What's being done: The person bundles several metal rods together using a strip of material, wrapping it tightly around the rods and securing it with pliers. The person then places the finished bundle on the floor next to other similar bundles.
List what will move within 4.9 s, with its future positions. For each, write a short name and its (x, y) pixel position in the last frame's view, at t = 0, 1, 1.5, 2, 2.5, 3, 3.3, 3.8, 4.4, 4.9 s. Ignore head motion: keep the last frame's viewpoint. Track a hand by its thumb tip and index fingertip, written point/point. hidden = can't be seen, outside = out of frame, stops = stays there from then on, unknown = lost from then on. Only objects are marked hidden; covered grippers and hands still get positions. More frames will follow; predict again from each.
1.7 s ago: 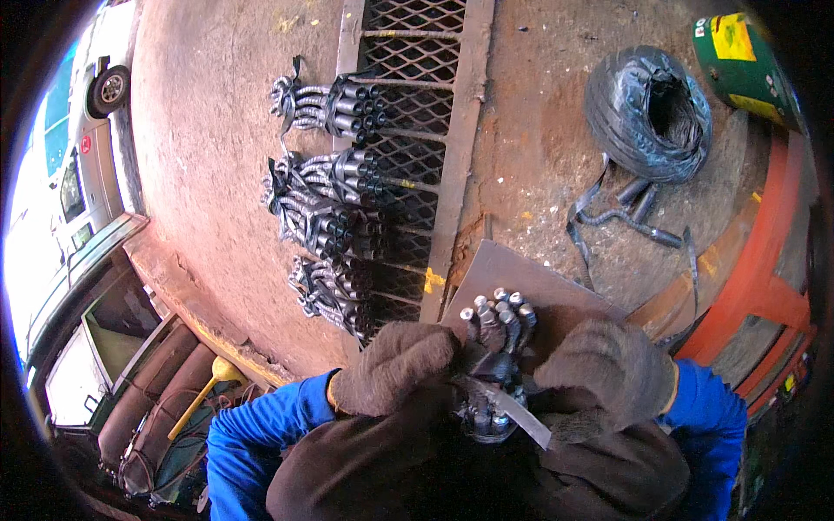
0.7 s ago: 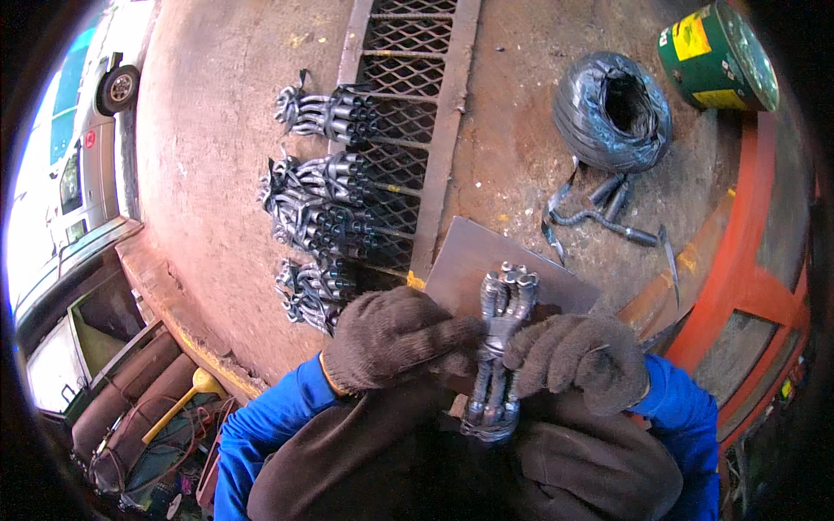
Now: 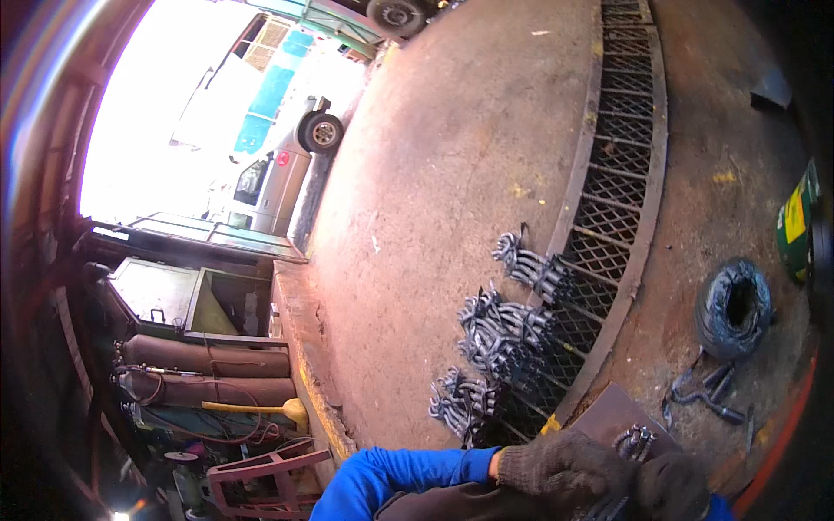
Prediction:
tied bundle of bent metal rods: (625, 479) (639, 460) (624, 484) (624, 489) stops
left hand: (592, 486)/(615, 481) (647, 477)/(651, 483) (623, 505)/(657, 479) (611, 472)/(624, 440) (628, 479)/(658, 450) (635, 478)/(653, 460) (641, 457)/(647, 442) (614, 491)/(629, 472) (625, 490)/(649, 463) (631, 490)/(644, 468)
right hand: (657, 488)/(644, 470) (660, 462)/(654, 465) (697, 461)/(670, 457) (660, 486)/(664, 468) (650, 480)/(684, 437) (642, 483)/(654, 467) (642, 482)/(654, 478) (647, 483)/(656, 480) (660, 465)/(661, 462) (659, 468)/(664, 462)

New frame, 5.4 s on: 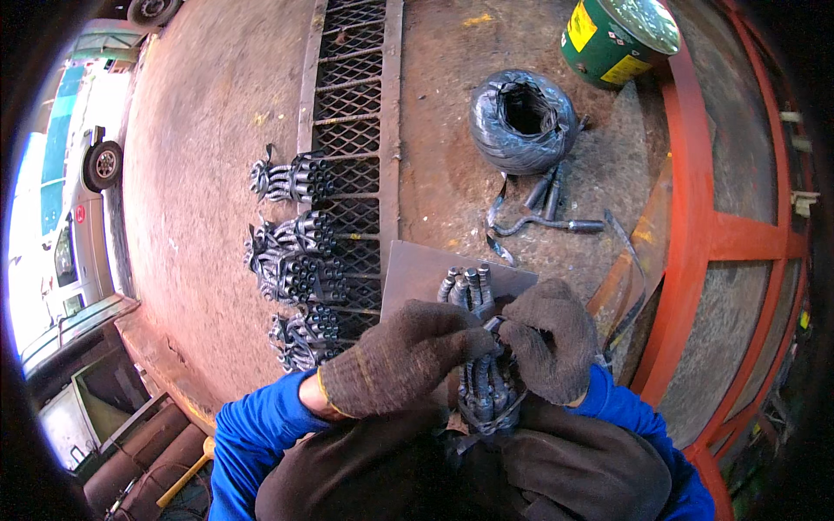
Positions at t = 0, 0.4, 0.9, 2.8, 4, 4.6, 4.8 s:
left hand: (462, 367)/(492, 337) (463, 339)/(478, 351) (476, 354)/(476, 329) (606, 352)/(600, 337) (442, 360)/(476, 336) (454, 350)/(477, 352) (458, 344)/(467, 357)
right hand: (504, 330)/(510, 315) (503, 345)/(495, 303) (510, 326)/(507, 295) (479, 274)/(479, 261) (493, 304)/(495, 302) (528, 302)/(511, 283) (514, 324)/(502, 307)

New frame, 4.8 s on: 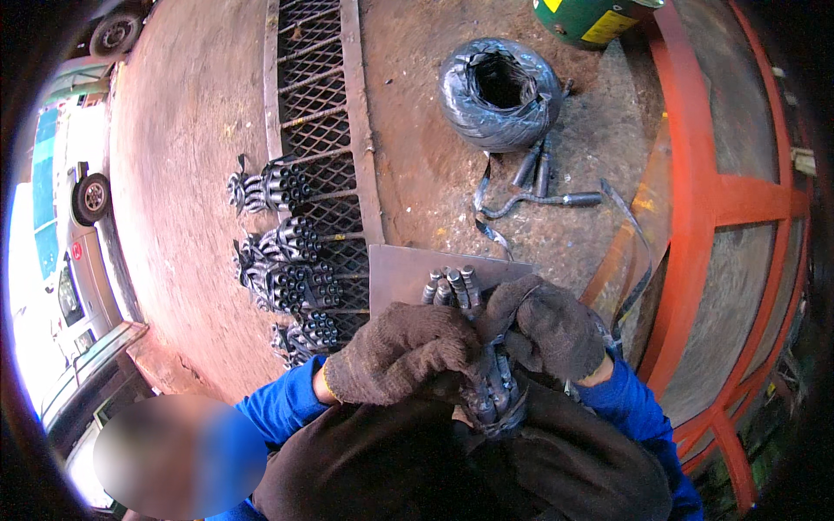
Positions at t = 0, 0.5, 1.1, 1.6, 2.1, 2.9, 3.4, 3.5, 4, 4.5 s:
tied bundle of bent metal rods: (480, 352) (465, 349) (468, 308) (485, 325) (480, 330) (427, 344) (436, 345) (435, 344) (434, 334) (440, 337)
left hand: (446, 355)/(460, 364) (438, 371)/(470, 361) (436, 367)/(429, 330) (477, 327)/(490, 251) (497, 301)/(507, 234) (388, 293)/(409, 288) (424, 303)/(444, 283) (420, 315)/(443, 288) (424, 340)/(438, 301) (441, 402)/(490, 363)
right hand: (507, 323)/(495, 302) (509, 338)/(507, 359) (541, 270)/(540, 306) (540, 236)/(526, 218) (521, 275)/(513, 259) (462, 371)/(450, 369) (485, 369)/(454, 346) (484, 369)/(453, 354) (478, 361)/(469, 355) (575, 265)/(579, 250)

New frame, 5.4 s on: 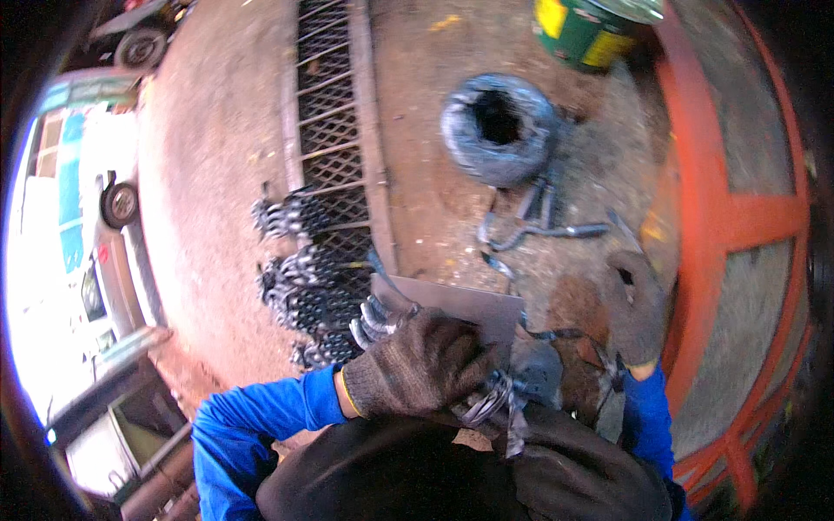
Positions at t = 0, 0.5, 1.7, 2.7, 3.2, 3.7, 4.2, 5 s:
tied bundle of bent metal rods: (439, 365) (376, 373) (379, 420) (387, 407) (396, 401) (465, 345) (444, 367) (363, 433)
tied bundle of bent metal rods: (323, 352) (323, 352) (323, 352) (323, 352) (320, 352) (325, 341) (289, 354) (300, 448)
left hand: (460, 389)/(493, 347) (398, 395)/(360, 328) (367, 400)/(372, 433) (377, 390)/(386, 420) (393, 391)/(398, 413) (520, 348)/(517, 346) (483, 370)/(476, 373) (348, 436)/(343, 412)
right hand: (611, 276)/(614, 263) (471, 326)/(477, 301) (399, 294)/(402, 282) (403, 278)/(412, 260) (336, 352)/(303, 335) (341, 345)/(306, 325) (296, 363)/(284, 335) (314, 446)/(291, 439)

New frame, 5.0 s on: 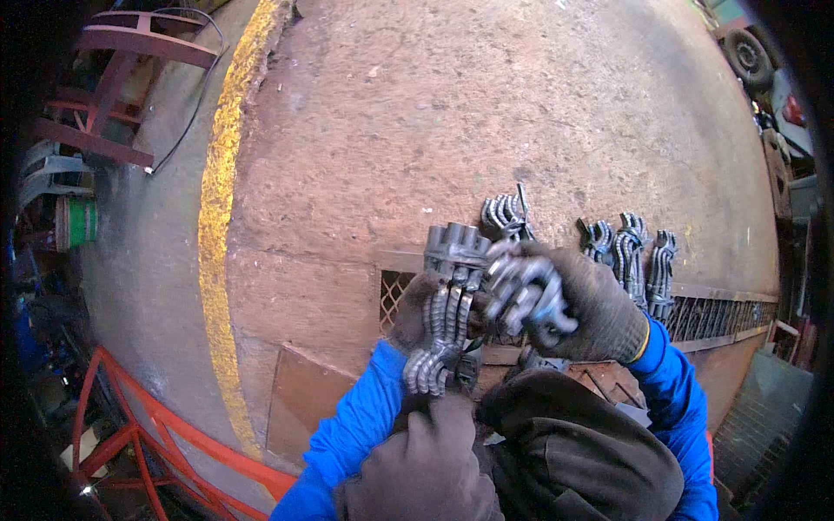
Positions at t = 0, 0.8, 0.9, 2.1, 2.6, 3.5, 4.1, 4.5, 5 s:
tied bundle of bent metal rods: (446, 306) (471, 288) (461, 282) (384, 295) (404, 310) (384, 294) (373, 284) (384, 295) (393, 298)
tied bundle of bent metal rods: (528, 293) (517, 318) (512, 317) (418, 322) (448, 336) (433, 293) (401, 286) (397, 293) (414, 293)
tied bundle of bent metal rods: (631, 258) (631, 258) (631, 258) (530, 248) (518, 247) (525, 245) stops
left hand: (433, 272)/(469, 265) (470, 283)/(502, 278) (466, 284)/(498, 278) (396, 316)/(424, 291) (381, 296)/(413, 267) (374, 284)/(394, 270) (395, 273)/(360, 248) (411, 307)/(361, 264) (420, 313)/(376, 270)
right hand: (535, 332)/(521, 249) (498, 404)/(451, 379) (499, 405)/(453, 381) (521, 272)/(557, 240) (508, 258)/(539, 234) (409, 290)/(454, 248) (386, 264)/(391, 254) (381, 292)/(376, 274) (399, 292)/(389, 288)

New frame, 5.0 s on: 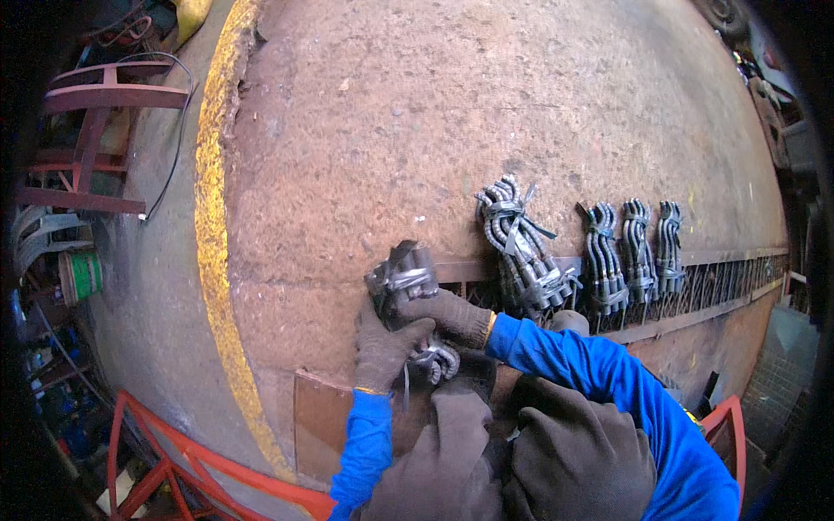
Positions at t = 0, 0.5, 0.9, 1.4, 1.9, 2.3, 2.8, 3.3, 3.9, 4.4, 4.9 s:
tied bundle of bent metal rods: (397, 313) (357, 311) (354, 314) (363, 310) (371, 306) (375, 307) (381, 322) stops
tied bundle of bent metal rods: (417, 306) (390, 302) (378, 312) (398, 304) (405, 298) (409, 298) (416, 306) stops
tied bundle of bent metal rods: (520, 245) (520, 245) (520, 245) (520, 245) (520, 245) (520, 245) (520, 245) (520, 245) (516, 246) (507, 249) (507, 228)
left hand: (426, 325)/(377, 287) (410, 329)/(347, 273) (399, 334)/(342, 283) (398, 315)/(339, 295) (417, 312)/(343, 300) (426, 303)/(341, 296) (585, 284)/(571, 279) (525, 250)/(506, 242) (511, 254)/(486, 251) (504, 263)/(503, 255) (513, 251)/(509, 228)
right hand: (401, 308)/(391, 304) (365, 309)/(359, 305) (355, 317)/(356, 317) (381, 309)/(405, 302) (456, 294)/(459, 278) (654, 204)/(587, 172) (666, 188)/(616, 136) (597, 190)/(577, 179) (514, 236)/(514, 244) (509, 244)/(509, 233) (516, 224)/(518, 208)

